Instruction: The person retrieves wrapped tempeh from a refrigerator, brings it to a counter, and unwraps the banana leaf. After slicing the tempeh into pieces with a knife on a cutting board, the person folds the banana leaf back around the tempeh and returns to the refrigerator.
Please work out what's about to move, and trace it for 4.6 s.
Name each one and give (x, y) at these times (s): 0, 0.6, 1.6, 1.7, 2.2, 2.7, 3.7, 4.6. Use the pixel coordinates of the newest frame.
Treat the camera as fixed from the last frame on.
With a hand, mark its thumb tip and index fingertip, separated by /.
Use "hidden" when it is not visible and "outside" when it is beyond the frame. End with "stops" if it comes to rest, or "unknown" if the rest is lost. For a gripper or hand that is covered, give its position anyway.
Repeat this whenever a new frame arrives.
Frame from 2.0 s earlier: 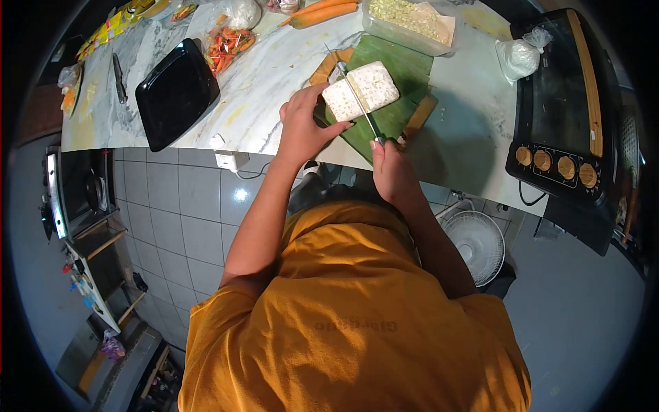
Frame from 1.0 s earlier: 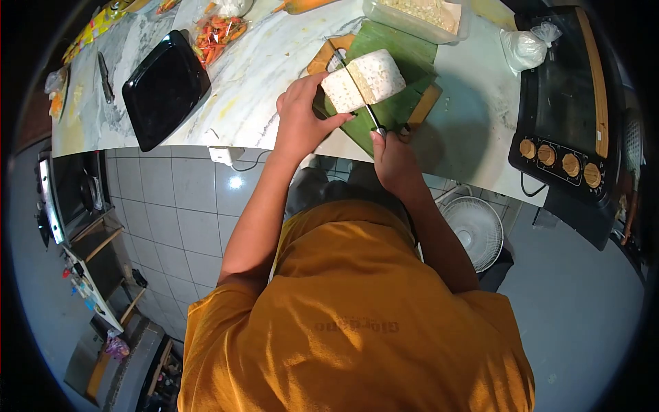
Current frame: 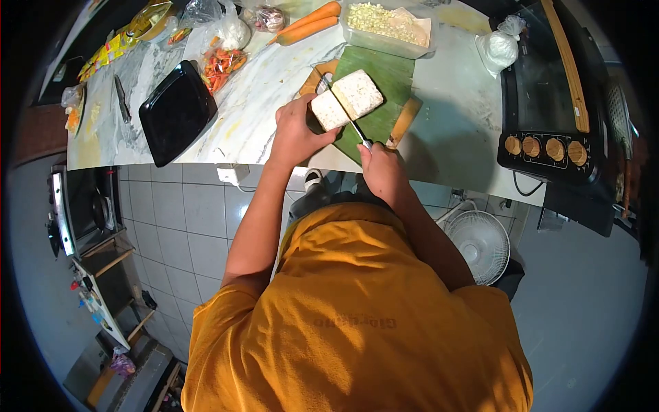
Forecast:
large kitchen knife: (349, 118) (383, 119) (428, 85) (425, 86) (419, 90) (426, 97) stops
white tempeh piece: (329, 110) (274, 69) (358, 83) (357, 84) (350, 84) (297, 102) (315, 95) (332, 112)
white tempeh piece: (358, 94) (358, 94) (358, 94) (358, 94) (358, 94) (354, 94) (396, 107) hidden
left hand: (335, 130)/(316, 98) (296, 89)/(257, 59) (369, 108)/(342, 61) (371, 110)/(341, 60) (371, 107)/(335, 66) (320, 115)/(278, 89) (330, 113)/(304, 76) (344, 135)/(321, 96)
right hand: (361, 147)/(371, 157) (379, 138)/(383, 148) (442, 119)/(444, 122) (440, 118)/(444, 121) (432, 119)/(442, 115) (364, 112)/(382, 86) (384, 118)/(411, 88) (369, 123)/(360, 78)

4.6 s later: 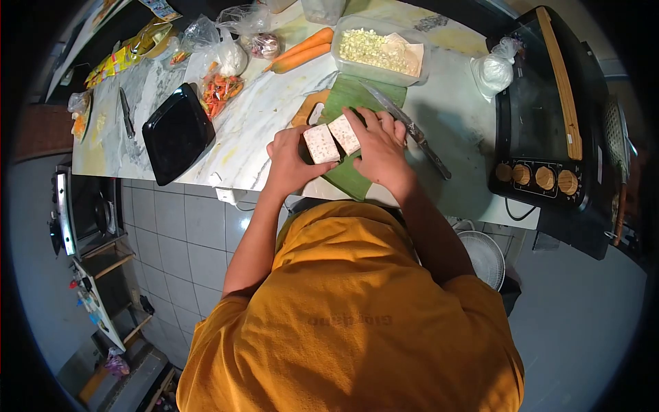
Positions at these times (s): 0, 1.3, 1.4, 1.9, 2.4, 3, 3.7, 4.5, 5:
white tempeh piece: (321, 144) (326, 149) (325, 148) (329, 137) (354, 143) (356, 143) (330, 135) (309, 127) (259, 140)
white tempeh piece: hidden (387, 128) (387, 128) (387, 133) (386, 137) (401, 174) (407, 172) (396, 165) (378, 146)
green banana leaf: (356, 134) (356, 134) (356, 134) (356, 134) (356, 134) (356, 134) (356, 134) (338, 141) (296, 142)
left hand: (331, 167)/(310, 129) (313, 170)/(288, 166) (311, 170)/(295, 167) (311, 151)/(290, 146) (352, 165)/(353, 120) (351, 164)/(358, 120) (331, 154)/(332, 121) (314, 145)/(314, 121) (264, 168)/(266, 131)
right hand: (356, 155)/(348, 111) (338, 167)/(314, 130) (334, 165)/(315, 128) (337, 160)/(348, 108) (380, 159)/(404, 128) (389, 189)/(425, 179) (397, 186)/(428, 178) (386, 179)/(418, 167) (364, 153)/(393, 136)

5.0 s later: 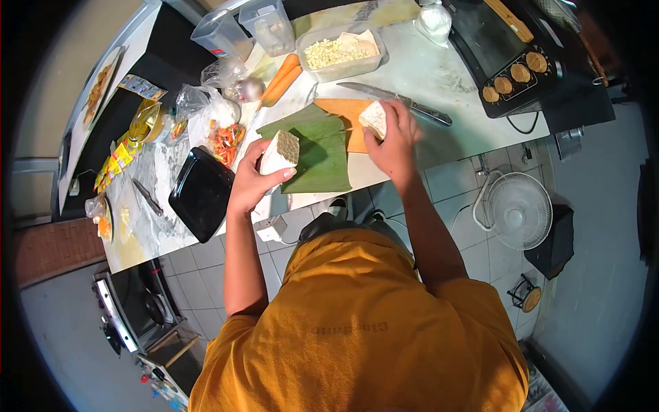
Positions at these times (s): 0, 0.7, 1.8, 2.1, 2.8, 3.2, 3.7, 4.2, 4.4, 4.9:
white tempeh piece: (278, 153) (320, 126) (361, 139) (359, 131) (369, 159) (369, 157) (371, 143) (362, 151) (359, 154) (365, 147)
white tempeh piece: hidden hidden hidden hidden hidden (351, 133) (364, 117) stops
green banana leaf: (310, 150) (357, 162) (357, 157) (365, 141) (357, 149) (372, 145) (375, 125) (382, 135) (382, 136) (357, 132)
left hand: (292, 173)/(281, 146) (327, 141)/(326, 117) (366, 163)/(364, 110) (366, 162)/(362, 109) (360, 182)/(379, 133) (354, 182)/(368, 133) (366, 166)/(358, 99) (351, 170)/(364, 102) unknown
right hand: (367, 129)/(383, 104) (409, 121)/(369, 116) (394, 121)/(367, 110) (390, 118)/(362, 107) (383, 170)/(365, 123) (387, 173)/(369, 124) (384, 143)/(377, 111) (398, 153)/(397, 121) (403, 147)/(396, 119) (390, 113)/(367, 113)

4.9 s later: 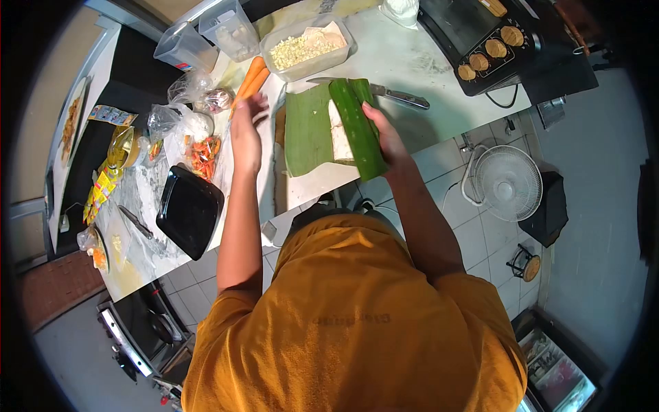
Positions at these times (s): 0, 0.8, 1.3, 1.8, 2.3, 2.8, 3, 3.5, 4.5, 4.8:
green banana leaf: (333, 128) (327, 132) (392, 141) (523, 262) (537, 337) (550, 355) (553, 355) (572, 349) (590, 332) (591, 336)
black-framed glass refrigerator door: (556, 368) (556, 368) (556, 368) (556, 368) (556, 368) (556, 368) (556, 368) (556, 368) (568, 381) (567, 382)
left hand: (281, 116)/(277, 97) (292, 115)/(305, 97) (390, 132)/(390, 111) (530, 256)/(524, 251) (543, 340)/(537, 336) (552, 356)/(547, 356) (556, 355)/(551, 355) (575, 347)/(571, 349) (592, 331)/(589, 332) (593, 335)/(590, 337)
right hand: (364, 105)/(340, 108) (331, 119)/(340, 104) (408, 128)/(417, 117) (534, 268)/(538, 262) (539, 343)/(536, 341) (548, 368)/(543, 361) (549, 368)/(546, 364) (561, 366)/(560, 362) (581, 356)/(583, 357) (583, 355)/(583, 356)

